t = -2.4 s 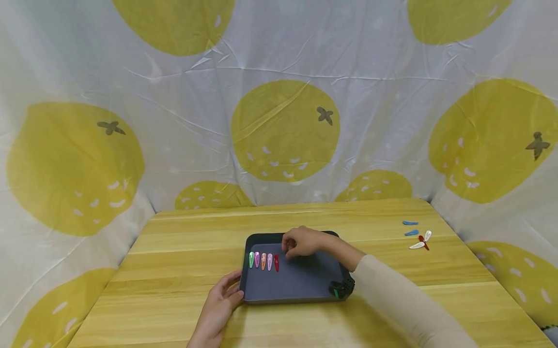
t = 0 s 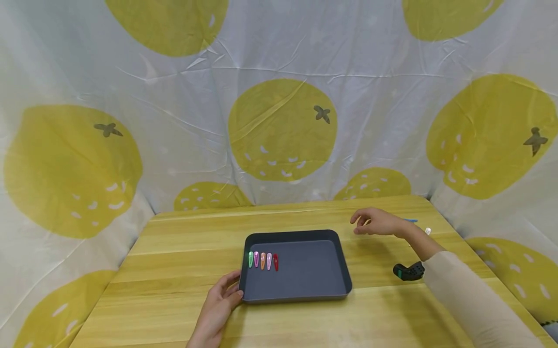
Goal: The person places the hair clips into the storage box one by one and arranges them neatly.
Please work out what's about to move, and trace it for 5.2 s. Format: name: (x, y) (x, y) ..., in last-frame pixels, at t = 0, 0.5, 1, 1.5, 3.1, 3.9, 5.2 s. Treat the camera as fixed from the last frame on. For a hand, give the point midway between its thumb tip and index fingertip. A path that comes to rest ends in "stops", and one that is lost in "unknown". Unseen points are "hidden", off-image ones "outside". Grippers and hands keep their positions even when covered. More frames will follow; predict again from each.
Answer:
white hair clip: (428, 231) (428, 231) (428, 231) (426, 232) (416, 227) (387, 221) (334, 227)
right hand: (348, 227) (375, 219) (405, 219) (425, 228) (410, 224) (381, 218) (327, 224)

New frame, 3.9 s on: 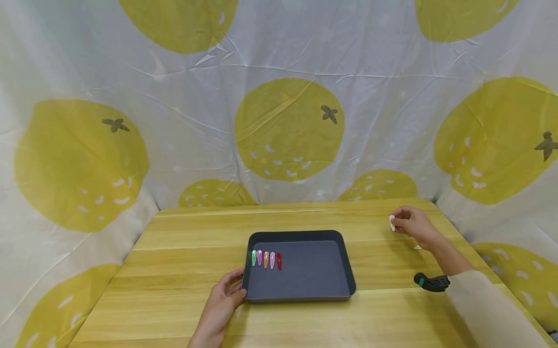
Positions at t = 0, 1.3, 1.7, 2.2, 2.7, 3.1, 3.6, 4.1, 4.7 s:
white hair clip: (392, 223) (339, 228) (320, 233) (297, 244) (287, 256) (285, 261) stops
right hand: (386, 220) (332, 225) (313, 230) (290, 243) (281, 254) (279, 259) (279, 259) (282, 256) (296, 248)

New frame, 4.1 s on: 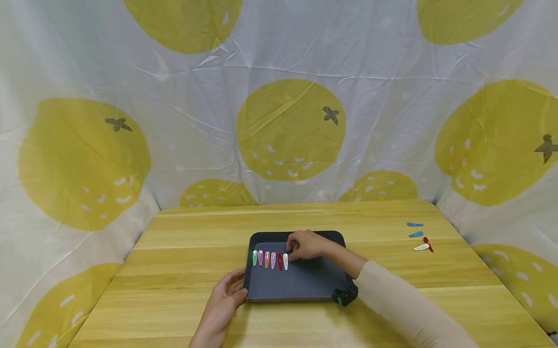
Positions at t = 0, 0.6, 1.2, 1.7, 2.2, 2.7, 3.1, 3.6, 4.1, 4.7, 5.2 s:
red hair clip: (428, 244) (428, 244) (428, 244) (428, 244) (428, 244) (428, 244) (428, 244) (428, 243) (429, 237) (425, 232) (411, 231)
right hand: (283, 256) (297, 248) (312, 243) (334, 235) (358, 231) (384, 229) (404, 230) (421, 238) (424, 241) (419, 235) (405, 231)

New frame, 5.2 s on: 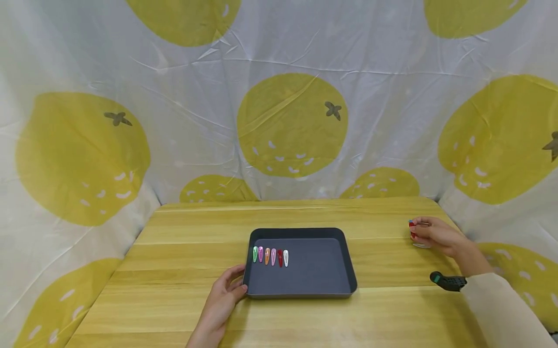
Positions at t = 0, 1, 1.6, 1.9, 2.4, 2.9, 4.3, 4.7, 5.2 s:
red hair clip: (412, 229) (374, 224) (353, 227) (344, 228) (321, 230) (302, 236) (293, 257) stops
right hand: (406, 229) (367, 222) (346, 225) (336, 225) (314, 229) (294, 236) (286, 255) stops

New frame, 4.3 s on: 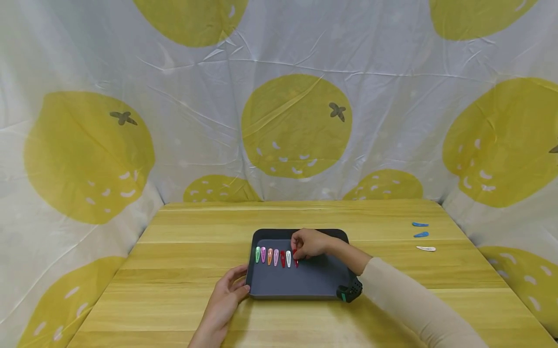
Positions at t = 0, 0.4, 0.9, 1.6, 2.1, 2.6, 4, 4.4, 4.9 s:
right hand: (289, 256) (288, 258) (289, 255) (305, 249) (317, 246) (330, 239) (414, 235) (427, 247) (427, 252)

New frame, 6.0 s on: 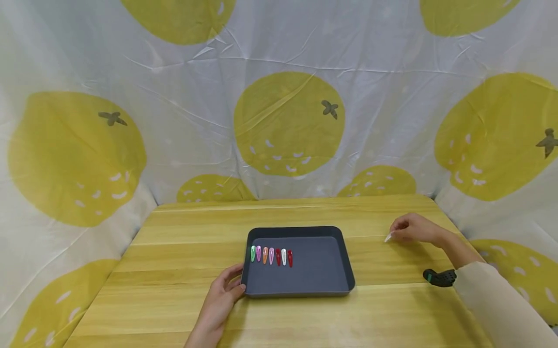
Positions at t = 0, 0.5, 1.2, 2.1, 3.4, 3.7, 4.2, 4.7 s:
white hair clip: (389, 237) (374, 235) (355, 233) (321, 242) (296, 258) stops
right hand: (387, 237) (373, 234) (351, 231) (315, 239) (291, 255) (291, 255) (294, 252) (304, 244)

